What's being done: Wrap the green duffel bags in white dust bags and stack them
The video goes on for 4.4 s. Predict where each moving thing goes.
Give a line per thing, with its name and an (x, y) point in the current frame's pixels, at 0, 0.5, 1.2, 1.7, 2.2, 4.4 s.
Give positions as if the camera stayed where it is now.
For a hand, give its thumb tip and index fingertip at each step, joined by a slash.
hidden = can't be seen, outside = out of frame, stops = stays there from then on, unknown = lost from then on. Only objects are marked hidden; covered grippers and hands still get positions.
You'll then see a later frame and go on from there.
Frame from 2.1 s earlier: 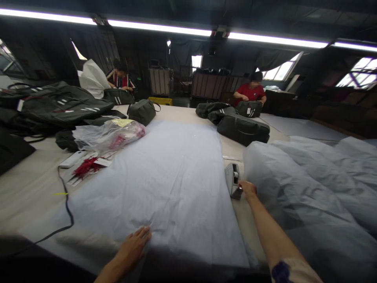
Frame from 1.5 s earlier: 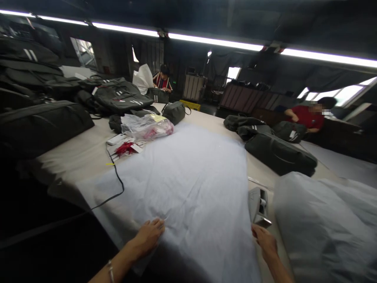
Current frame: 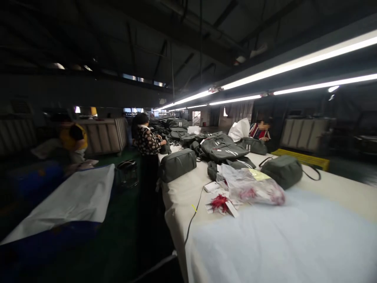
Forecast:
white dust bag: (283, 244) (283, 244) (283, 244) outside outside outside

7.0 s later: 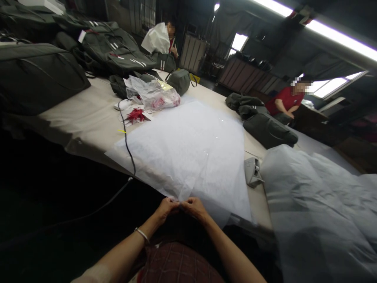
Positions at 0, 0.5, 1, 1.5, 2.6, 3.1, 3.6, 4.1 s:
right hand: (181, 205)/(185, 208) (184, 207)/(185, 211) (181, 206)/(185, 211) (185, 213)/(189, 224) (187, 205)/(187, 206) (192, 208)/(187, 208) (184, 204)/(183, 208) (186, 204)/(183, 206)

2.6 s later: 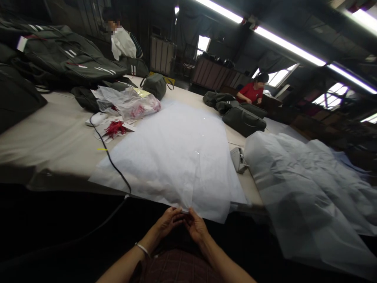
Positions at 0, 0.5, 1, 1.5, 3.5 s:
white dust bag: (174, 153) (175, 154) (175, 152) (176, 153) (180, 141)

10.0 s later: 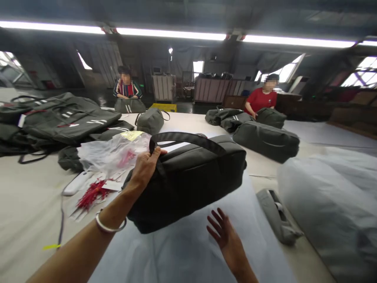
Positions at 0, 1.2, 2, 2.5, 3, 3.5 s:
green duffel bag with white stripes: (186, 181) (171, 181) (179, 148) (183, 155) (183, 158) (190, 164)
left hand: (161, 148)/(165, 154) (176, 182)/(183, 176) (173, 168)/(176, 167) (180, 176)/(180, 173) (181, 182)/(181, 180) (158, 183)/(158, 181)
right hand: (229, 216)/(218, 208) (204, 160)/(202, 167) (206, 106)/(207, 120) (209, 119)/(207, 130) (202, 129)/(203, 137) (202, 138)/(205, 144)

